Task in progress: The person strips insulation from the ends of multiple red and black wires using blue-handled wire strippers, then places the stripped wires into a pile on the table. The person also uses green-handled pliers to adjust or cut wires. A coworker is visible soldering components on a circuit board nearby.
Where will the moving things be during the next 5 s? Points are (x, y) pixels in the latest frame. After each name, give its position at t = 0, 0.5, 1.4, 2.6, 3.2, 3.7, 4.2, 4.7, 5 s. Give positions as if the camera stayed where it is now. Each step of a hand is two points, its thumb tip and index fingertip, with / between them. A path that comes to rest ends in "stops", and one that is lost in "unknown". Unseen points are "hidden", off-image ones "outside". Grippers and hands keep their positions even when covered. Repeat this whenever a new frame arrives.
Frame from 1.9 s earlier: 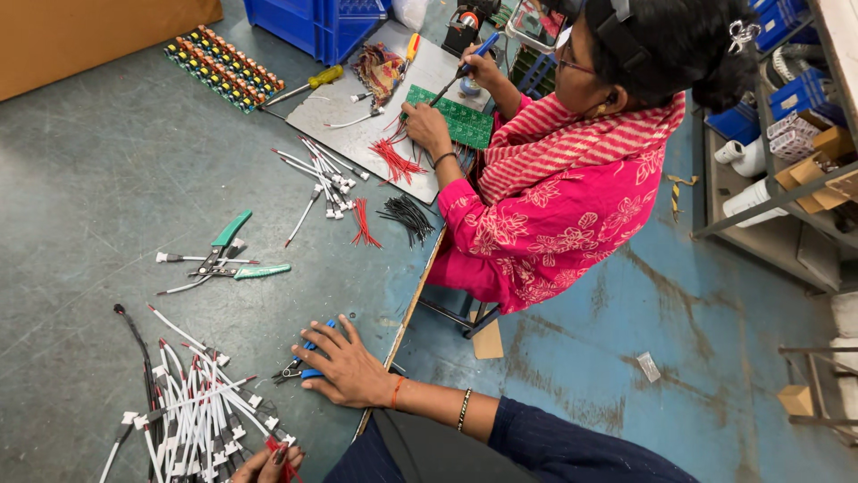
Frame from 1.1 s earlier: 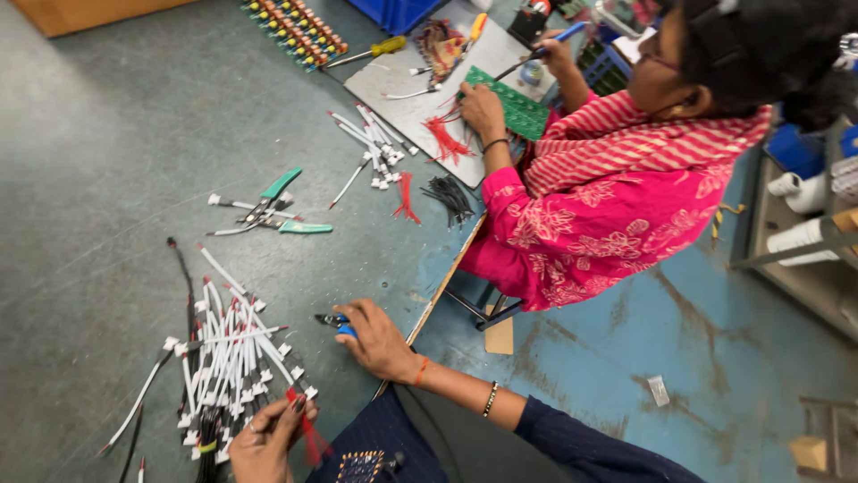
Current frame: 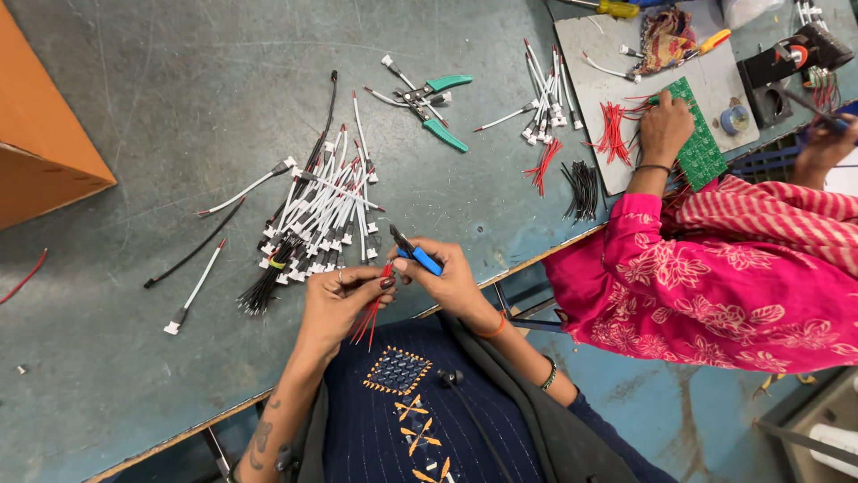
blue-handled wire strippers: (416, 254) (411, 251) (398, 258) (411, 260) (420, 273) (425, 277) stops
bunch of short red wires: (371, 306) (369, 304) (356, 298) (346, 300) (359, 301) (354, 311) stops
left hand: (391, 272)/(400, 263) (389, 268)/(397, 260) (373, 264)/(379, 253) (360, 266)/(365, 256) (377, 263)/(383, 254) (382, 273)/(388, 265) (382, 274)/(390, 267) (384, 278)/(392, 269) (388, 278)/(395, 271)
right hand: (398, 264)/(392, 259) (389, 260)/(389, 258) (380, 262)/(380, 245) (403, 268)/(404, 246) (409, 279)/(412, 258) (412, 283)/(412, 260) (414, 286)/(413, 262) (412, 285)/(412, 267) (415, 287)/(418, 269)

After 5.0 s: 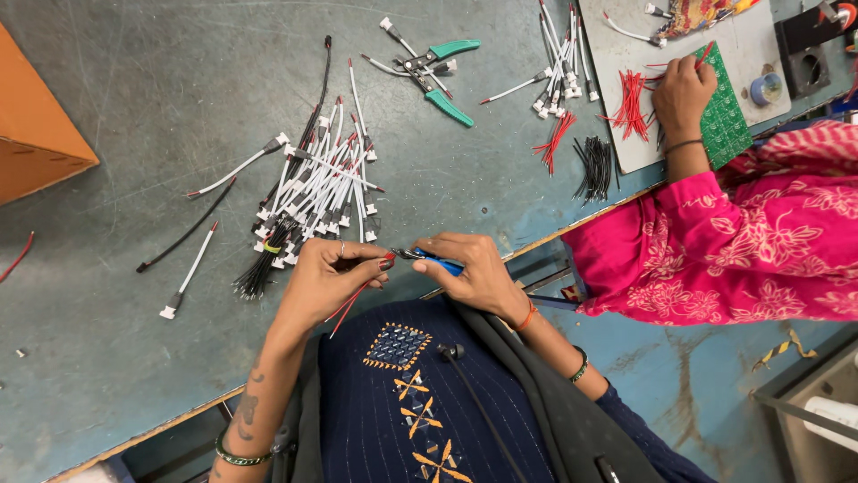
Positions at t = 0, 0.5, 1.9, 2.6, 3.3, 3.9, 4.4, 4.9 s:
bunch of short red wires: (353, 294) (354, 293) (367, 288) (368, 288) (370, 289) (362, 288) stops
left hand: (389, 258)/(397, 250) (390, 260)/(398, 254) (393, 245)/(402, 235) (394, 243)/(401, 232) (397, 245)/(404, 236) (386, 243)/(393, 232) (393, 244)/(402, 234) (395, 245)/(403, 235)
right hand: (417, 267)/(420, 248) (418, 266)/(419, 252) (415, 254)/(413, 252) (413, 255)/(404, 240) (415, 253)/(407, 235) (413, 271)/(412, 237) (412, 269)/(414, 239) (414, 266)/(422, 244)

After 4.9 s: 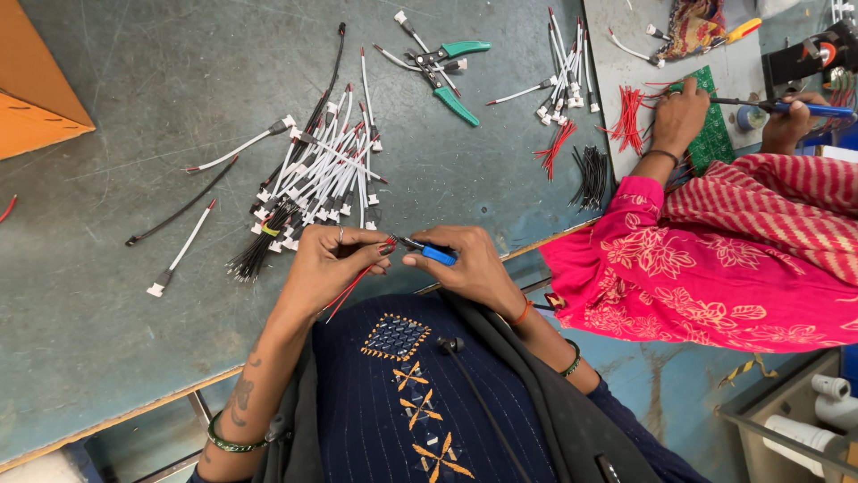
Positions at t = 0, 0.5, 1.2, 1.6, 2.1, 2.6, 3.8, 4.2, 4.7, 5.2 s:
blue-handled wire strippers: (428, 251) (416, 244) (414, 210) (476, 238) (563, 276) (554, 257) (452, 220) (451, 214) (434, 212) (448, 213)
bunch of short red wires: (354, 280) (348, 275) (365, 230) (461, 190) (553, 148) (546, 150) hidden hidden hidden hidden
black wire bundle with yellow band: (259, 244) (259, 244) (259, 244) (259, 244) hidden hidden (248, 242) (252, 241) (221, 226) (440, 94)
left hand: (391, 240)/(399, 231) (386, 234)/(395, 225) (380, 172)/(386, 160) (511, 140)/(512, 142) (591, 112)/(586, 105) (574, 116)/(570, 106) (268, 245)/(255, 220) (260, 218)/(243, 203) (240, 199)/(223, 197) (507, 68)/(497, 23)
right hand: (407, 262)/(417, 241) (392, 255)/(408, 241) (380, 206)/(375, 199) (448, 228)/(444, 218) (538, 256)/(534, 249) (527, 246)/(525, 238) (437, 147)/(437, 137) (420, 233)/(455, 182) (431, 230)/(441, 189) (431, 214)/(455, 172)

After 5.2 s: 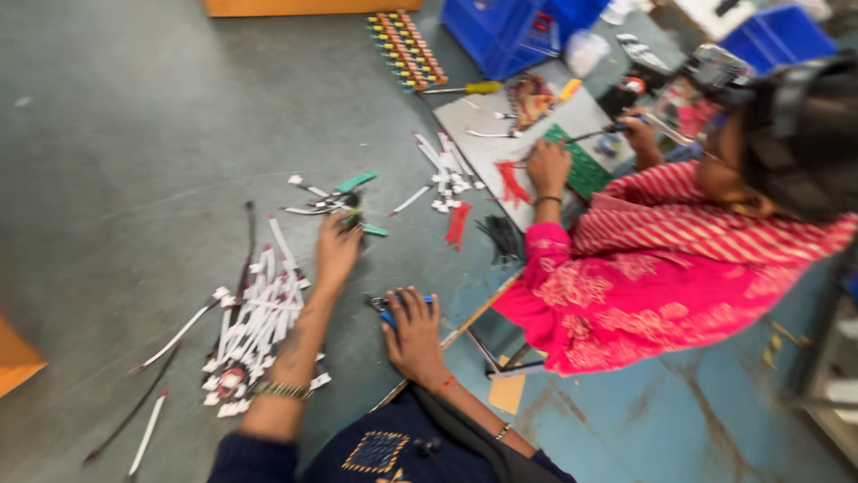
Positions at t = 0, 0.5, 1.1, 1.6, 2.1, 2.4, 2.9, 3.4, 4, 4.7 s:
blue-handled wire strippers: (385, 310) (379, 314) (384, 302) (392, 317) (374, 334) (374, 343) (367, 358) (370, 366) (377, 366) (357, 335)
black wire bundle with yellow band: (351, 215) (379, 203) stops
pile of white connector cables: (257, 329) (247, 341) (171, 405) (195, 382) (191, 397) stops
white cable with connector: hidden hidden (260, 301) (274, 281) (307, 340) (308, 366) (301, 390) (306, 396) (307, 396) (337, 353)
left hand: (380, 186)/(361, 159) (327, 323)/(311, 285) (258, 292)/(248, 282) (274, 266)/(264, 269) (311, 327)/(314, 313) (327, 344)/(338, 332) (328, 357)/(333, 345) (333, 368)/(336, 353) (336, 366)/(341, 354) (338, 318)/(332, 300)
right hand: (375, 314)/(383, 272) (375, 317)/(379, 279) (378, 307)/(378, 272) (375, 324)/(383, 290) (360, 343)/(357, 314) (361, 355)/(357, 329) (356, 370)/(349, 338) (358, 379)/(353, 350) (367, 373)/(365, 355) (329, 357)/(333, 333)

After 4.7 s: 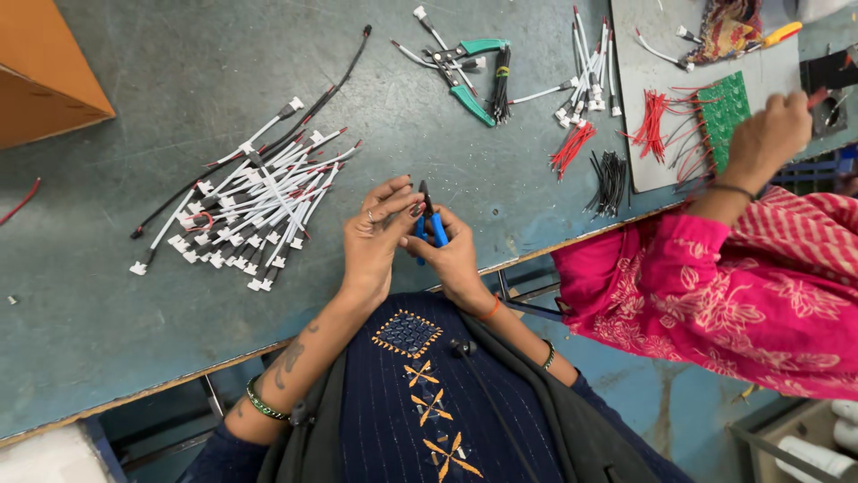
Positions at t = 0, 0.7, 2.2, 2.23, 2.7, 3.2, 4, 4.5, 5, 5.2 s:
blue-handled wire strippers: (430, 220) (454, 215) (434, 255) (434, 255) (434, 257) (429, 236) (495, 189) (505, 194) (483, 203) (489, 190)
white cable with connector: (409, 231) (462, 189) (468, 203) stops
white cable with connector: hidden (315, 165) (353, 258) (353, 258) (352, 259) (386, 236) (471, 191) stops
left hand: (424, 195)/(425, 174) (319, 173)/(316, 163) (389, 251)/(393, 239) (389, 250)/(393, 239) (385, 251)/(393, 237) (401, 205)/(404, 190) (354, 220)/(354, 199) (266, 172)/(264, 158) (315, 111)/(314, 112) (262, 83)/(255, 63)
right hand: (392, 229)/(403, 207) (430, 215)/(449, 193) (418, 262)/(416, 238) (418, 262)/(416, 238) (421, 261)/(418, 243) (403, 247)/(402, 230) (465, 190)/(474, 178) (481, 181)/(485, 177) (456, 183)/(469, 173) (455, 168)/(470, 147)

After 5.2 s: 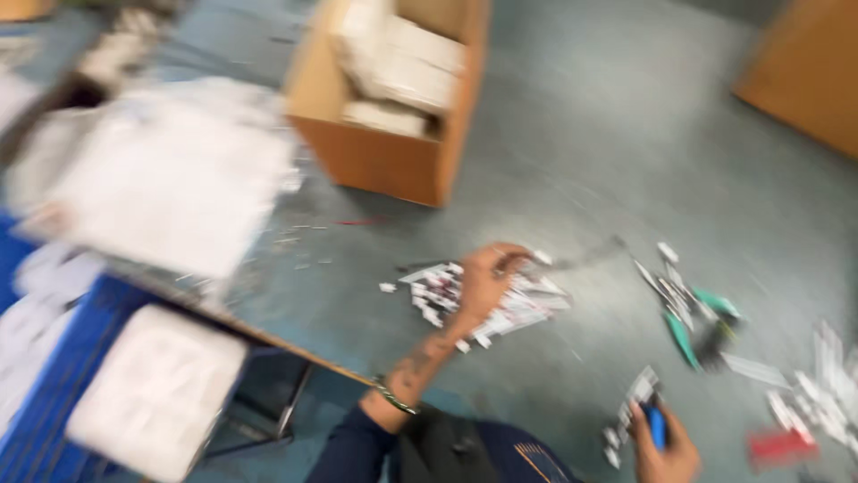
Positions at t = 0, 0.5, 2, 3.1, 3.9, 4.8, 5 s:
blue-handled wire strippers: (654, 421) (621, 374) (603, 434) (597, 430) (589, 396) (557, 363) (619, 393)
white cable with connector: hidden (533, 286) (531, 381) (534, 379) (559, 387) (555, 337) (621, 359)
left hand: (536, 245)/(540, 234) (538, 249)/(543, 238) (558, 393)/(568, 391) (563, 393)/(575, 391) (587, 344)/(591, 338) (562, 320)/(572, 322) (552, 314)/(570, 314)
right hand: (629, 380)/(652, 372) (591, 338)/(604, 330) (577, 425)/(592, 403) (574, 426)/(585, 417) (554, 392)/(566, 381) (545, 351)/(554, 344) (604, 373)/(620, 365)

